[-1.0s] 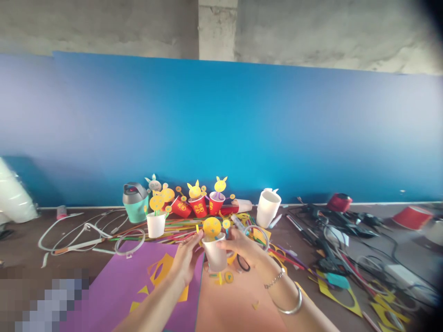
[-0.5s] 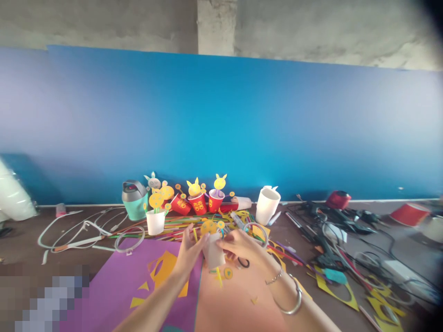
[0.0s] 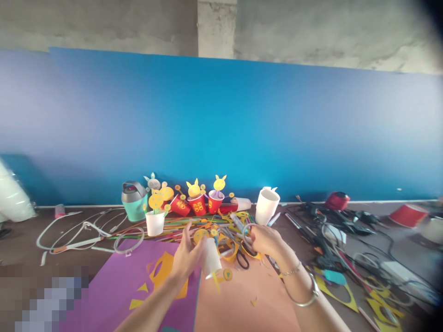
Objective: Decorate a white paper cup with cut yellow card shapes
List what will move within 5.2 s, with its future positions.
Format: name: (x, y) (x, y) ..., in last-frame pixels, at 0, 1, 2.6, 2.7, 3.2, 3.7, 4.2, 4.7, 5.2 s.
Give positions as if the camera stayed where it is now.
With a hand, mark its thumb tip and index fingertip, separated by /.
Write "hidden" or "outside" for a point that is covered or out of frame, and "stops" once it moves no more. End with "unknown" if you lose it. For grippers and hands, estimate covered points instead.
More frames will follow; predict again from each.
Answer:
white paper cup with yellow figure and straw arms: (211, 258) (204, 265) stops
white tape roll: (252, 236) (224, 226) (257, 237) stops
small yellow card circle: (228, 275) (228, 275) (228, 275) (226, 274) (213, 233) stops
left hand: (202, 237)/(192, 223) (211, 250)/(222, 234) (206, 236)/(207, 238) (206, 235)/(208, 238) (208, 233)/(207, 238) (212, 235)/(210, 241) (212, 237)/(207, 242) (212, 238)/(202, 229) (216, 236)/(210, 249)
right hand: (257, 241)/(252, 242) (219, 236)/(216, 234) unknown

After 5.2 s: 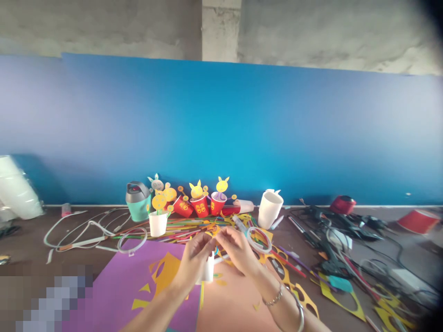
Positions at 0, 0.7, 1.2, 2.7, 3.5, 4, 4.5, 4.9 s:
white paper cup with yellow figure and straw arms: (208, 267) (208, 267) (208, 267) (208, 267) (208, 267) (215, 263) (221, 262) (226, 262)
small yellow card circle: (214, 235) (214, 235) (215, 235) (216, 233) (226, 227) (224, 230) (224, 227) (222, 231)
left hand: (218, 237)/(212, 251) (214, 240)/(214, 244) (214, 242)/(215, 247) (215, 237)/(212, 241) (201, 235)/(193, 222) (215, 257)/(196, 227) unknown
right hand: (216, 233)/(218, 243) (219, 237)/(214, 241) (219, 237)/(215, 246) (220, 238)/(221, 241) (230, 230)/(230, 232) (227, 230)/(226, 231) (226, 228)/(224, 225) (226, 228)/(226, 232)

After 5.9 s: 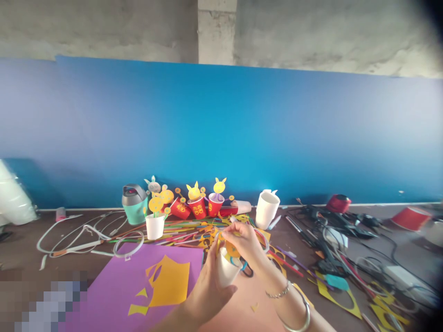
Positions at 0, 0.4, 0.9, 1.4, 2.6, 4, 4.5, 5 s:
white paper cup with yellow figure and straw arms: (228, 269) (229, 270) (229, 271) (230, 272) (227, 274) (217, 257) stops
small yellow card circle: (219, 236) (219, 236) (218, 237) (218, 239) (218, 238) (198, 230) stops
left hand: (229, 288)/(219, 241) (229, 289)/(219, 242) (232, 291)/(220, 241) (232, 293)/(220, 241) (235, 282)/(234, 257) (222, 260)/(223, 245) stops
right hand: (223, 231)/(224, 236) (223, 232)/(224, 235) (222, 236)/(225, 224) (220, 238)/(221, 240) (230, 235)/(231, 241) (231, 219)/(234, 232) (226, 225)/(237, 237) (225, 230)/(236, 239)

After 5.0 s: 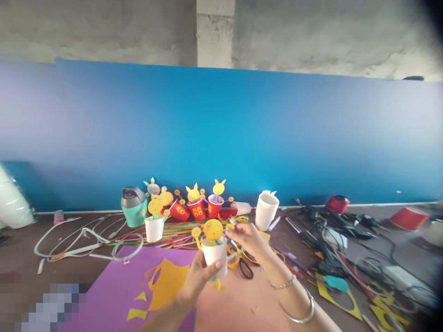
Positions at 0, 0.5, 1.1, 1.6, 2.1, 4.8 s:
white paper cup with yellow figure and straw arms: (216, 257) (214, 255) (214, 256) (212, 253) (215, 258) (202, 256)
left hand: (222, 261)/(221, 246) (218, 257)/(217, 244) (215, 256)/(220, 238) (213, 255)/(217, 236) (215, 260)/(220, 237) (203, 255)/(197, 241)
right hand: (224, 231)/(235, 240) (222, 237)/(226, 240) (222, 240)/(221, 240) (223, 240)/(223, 238) (228, 244)/(228, 245) (240, 253)/(234, 256)

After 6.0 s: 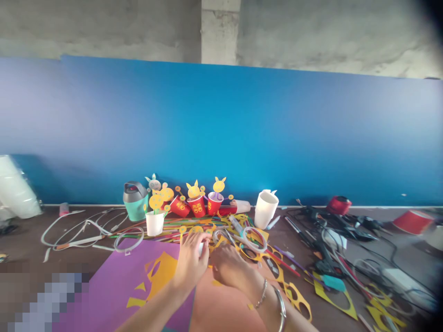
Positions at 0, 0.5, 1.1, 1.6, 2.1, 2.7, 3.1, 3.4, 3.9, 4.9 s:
white paper cup with yellow figure and straw arms: (200, 249) (187, 247) (186, 246) (191, 258) stops
small white glue bottle: (237, 225) (237, 225) (234, 222) (218, 227) (220, 237) (215, 238) (210, 229) stops
small yellow card ear shape: (215, 267) (213, 243) (212, 239) (197, 225) (206, 233) (203, 234) (197, 230) (196, 229) (196, 228) (199, 228)
left hand: (205, 242)/(212, 240) (209, 251)/(217, 251) (212, 240)/(214, 245) (199, 226)/(198, 228) (209, 233)/(206, 239) (201, 231)/(202, 237) (196, 228)/(197, 232) (197, 228)/(198, 233) (196, 229)/(198, 231) (198, 231)/(203, 232)
right hand: (216, 266)/(213, 266) (221, 246)/(217, 249) (241, 226)/(236, 220) (219, 236)/(219, 229) (214, 239)/(217, 243) (215, 242)/(211, 235) (215, 235)/(212, 227) (214, 236)/(211, 228) (213, 236)/(211, 230) (214, 237)/(210, 233)

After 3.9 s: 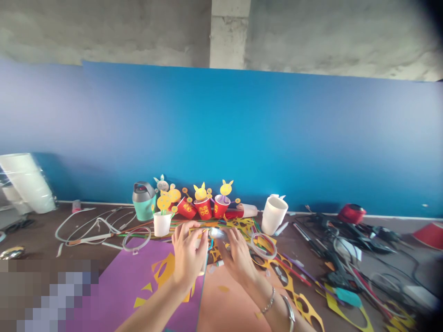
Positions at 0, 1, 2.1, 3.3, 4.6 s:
white paper cup with yellow figure and straw arms: (204, 263) (204, 263) (204, 263) (204, 263) (223, 245)
small white glue bottle: (217, 233) (218, 235) (218, 236) (243, 232) hidden
small yellow card ear shape: (204, 231) (207, 231) (208, 231) (212, 234) (241, 221)
left hand: (204, 231)/(206, 234) (205, 233)/(211, 235) (207, 234)/(211, 236) (212, 235)/(211, 240) (225, 254)/(208, 216)
right hand: (221, 240)/(218, 233) (221, 240)/(218, 236) (219, 241)/(216, 239) (245, 233)/(243, 230) (245, 218)/(246, 221)

